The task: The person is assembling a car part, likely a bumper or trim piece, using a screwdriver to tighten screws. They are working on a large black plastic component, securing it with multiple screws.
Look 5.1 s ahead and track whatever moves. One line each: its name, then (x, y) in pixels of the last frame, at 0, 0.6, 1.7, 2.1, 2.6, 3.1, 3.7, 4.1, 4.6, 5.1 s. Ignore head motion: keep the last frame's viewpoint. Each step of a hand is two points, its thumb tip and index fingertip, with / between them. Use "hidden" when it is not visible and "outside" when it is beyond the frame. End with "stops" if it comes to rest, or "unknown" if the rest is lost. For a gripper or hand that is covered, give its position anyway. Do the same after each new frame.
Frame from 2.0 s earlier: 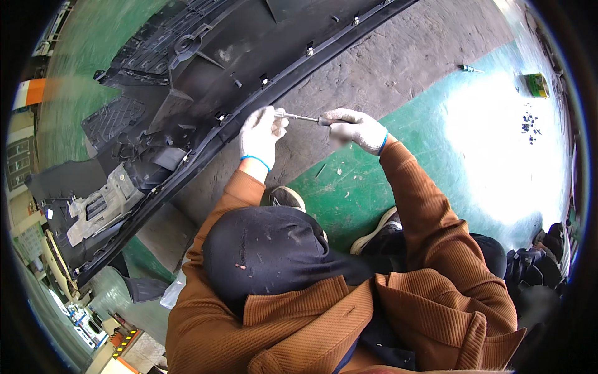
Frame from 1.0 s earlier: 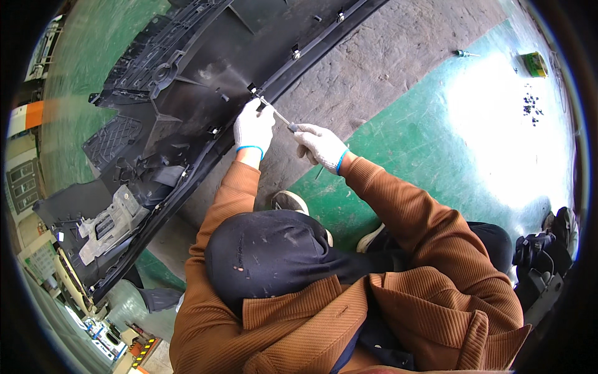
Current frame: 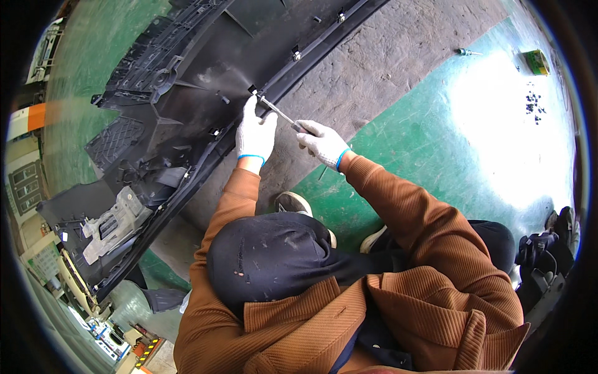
left hand: (275, 116)/(254, 97) (270, 113)/(258, 99) (273, 118)/(272, 112) (264, 113)/(271, 103) (259, 113)/(272, 101) (299, 132)/(308, 128) (291, 115)/(296, 111) (295, 117)/(294, 117) (296, 117)/(297, 114) (298, 117)/(300, 117)
right hand: (300, 139)/(297, 127) (297, 127)/(296, 121) (266, 94)/(280, 113) (268, 94)/(286, 108) (263, 87)/(276, 113) (277, 86)/(280, 106) (317, 124)/(306, 131) (314, 130)/(307, 133) (313, 130)/(304, 132) (305, 139)/(307, 132)

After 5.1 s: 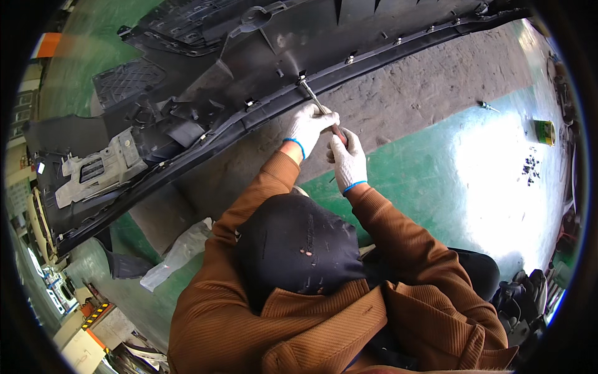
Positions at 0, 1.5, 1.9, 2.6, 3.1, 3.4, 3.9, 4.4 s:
socket screwdriver with dark handle: (327, 118) (322, 117) (324, 117) (323, 113) (338, 122) (362, 108) (450, 129) (442, 136)
left hand: (332, 115)/(333, 115) (329, 114)/(330, 115) (331, 112)/(330, 118) (323, 108)/(331, 112) (342, 113)/(349, 124) (373, 113)/(366, 123) (450, 137)/(449, 142) (444, 145)/(443, 150)
right hand: (333, 138)/(334, 132) (330, 129)/(329, 134) (326, 132)/(333, 127) (334, 119)/(320, 131) (496, 138)/(497, 148) (487, 171)/(487, 172) (513, 178)/(512, 180) (521, 167)/(520, 166)

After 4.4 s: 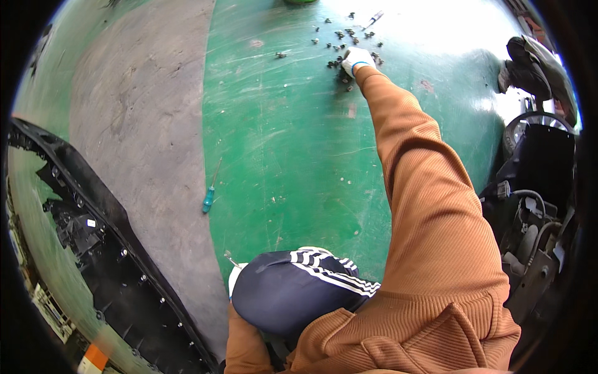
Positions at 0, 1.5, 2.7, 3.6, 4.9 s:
socket screwdriver with dark handle: (236, 266) (249, 213) (241, 346) (243, 338) (239, 353)
handful of small dark screws: (347, 62) (278, 194) (231, 321) hidden hidden
left hand: (246, 264)/(251, 268) (260, 205)/(261, 207) (242, 346)/(247, 342) (238, 334)/(242, 333) (224, 355)/(224, 354)
right hand: (347, 58)/(346, 55) (273, 186)/(275, 190) (241, 311)/(239, 305) (246, 339)/(245, 334) (247, 358)/(247, 352)

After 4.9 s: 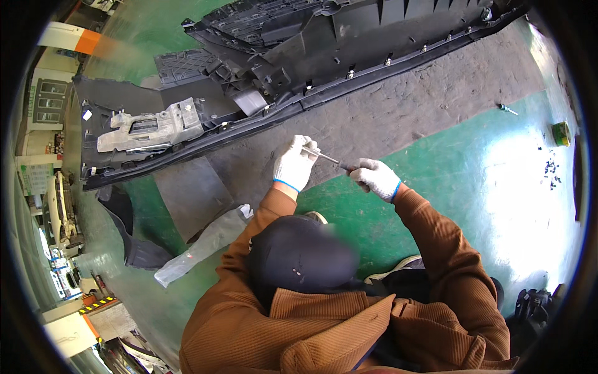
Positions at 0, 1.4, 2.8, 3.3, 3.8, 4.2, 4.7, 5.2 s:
socket screwdriver with dark handle: (336, 163) (334, 127) (329, 130) (310, 121) (328, 121) (328, 123) (334, 128) (335, 130)
left hand: (298, 138)/(305, 139) (307, 94)/(325, 100) (311, 103)/(319, 96) (317, 109)/(328, 102) (320, 109)/(331, 104) (322, 115)/(331, 114) (326, 116)/(338, 117) (335, 118)/(343, 118)
right hand: (353, 176)/(348, 175) (338, 139)/(338, 140) (328, 141)/(328, 137) (303, 125)/(311, 118) (327, 128)/(333, 112) (330, 119)/(329, 115) (339, 111)/(326, 123) (349, 145)/(337, 148)

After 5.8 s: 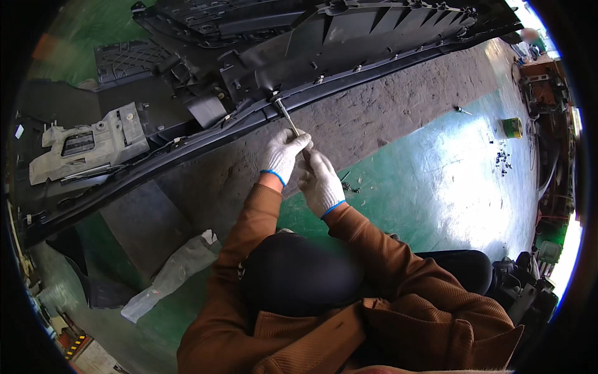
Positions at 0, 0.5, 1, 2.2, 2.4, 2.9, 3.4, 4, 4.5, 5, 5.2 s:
socket screwdriver with dark handle: (300, 139) (306, 140) (301, 138) (303, 133) (305, 135) (301, 132) (307, 126) (309, 128) (312, 133) (331, 139) hidden
left hand: (304, 135)/(307, 132) (305, 129)/(308, 128) (305, 131)/(307, 130) (272, 109)/(278, 105) (272, 109)/(279, 106) (271, 110)/(281, 107) (276, 113)/(283, 111) (277, 113)/(282, 110) (287, 125)/(289, 127) (299, 149)/(299, 145) (294, 161)/(293, 156)
right hand: (324, 153)/(308, 154) (324, 151)/(308, 148) (321, 152)/(313, 145) (309, 146)/(310, 138) (315, 142)/(303, 141) (306, 141)/(297, 139) (314, 137)/(315, 121) (315, 131)/(311, 128) (310, 136)/(311, 141) (320, 144)/(324, 137) (319, 151)/(321, 144)

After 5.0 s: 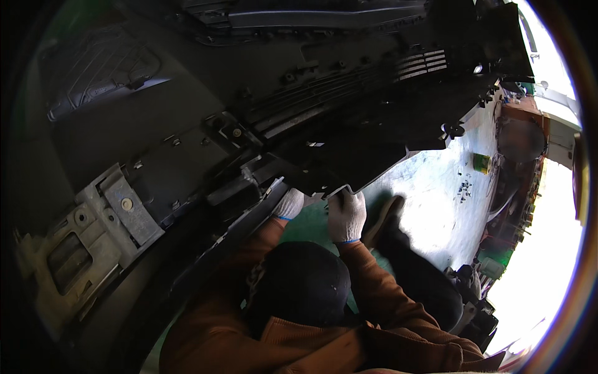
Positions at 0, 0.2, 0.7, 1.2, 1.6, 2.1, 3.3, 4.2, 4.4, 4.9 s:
socket screwdriver with dark handle: (344, 194) hidden hidden hidden (314, 187) (328, 193) (325, 194) (328, 203) (329, 202) (321, 197)
left hand: (303, 184)/(300, 175) (296, 196)/(292, 186) (291, 202)/(288, 190) (282, 193)/(279, 179) (288, 172)/(294, 165) (279, 191)/(278, 175) (295, 171)/(308, 169) (318, 184)/(323, 180) (332, 192)/(335, 189) (312, 217)/(317, 210)
right hand: (332, 196)/(337, 189) (331, 204)/(334, 196) (334, 210)/(330, 204) (322, 193)/(329, 181) (318, 190)/(307, 191) (318, 193)/(323, 191) (320, 200)/(323, 188) (342, 207)/(329, 211) (340, 210)/(336, 202) (322, 212)/(326, 196)

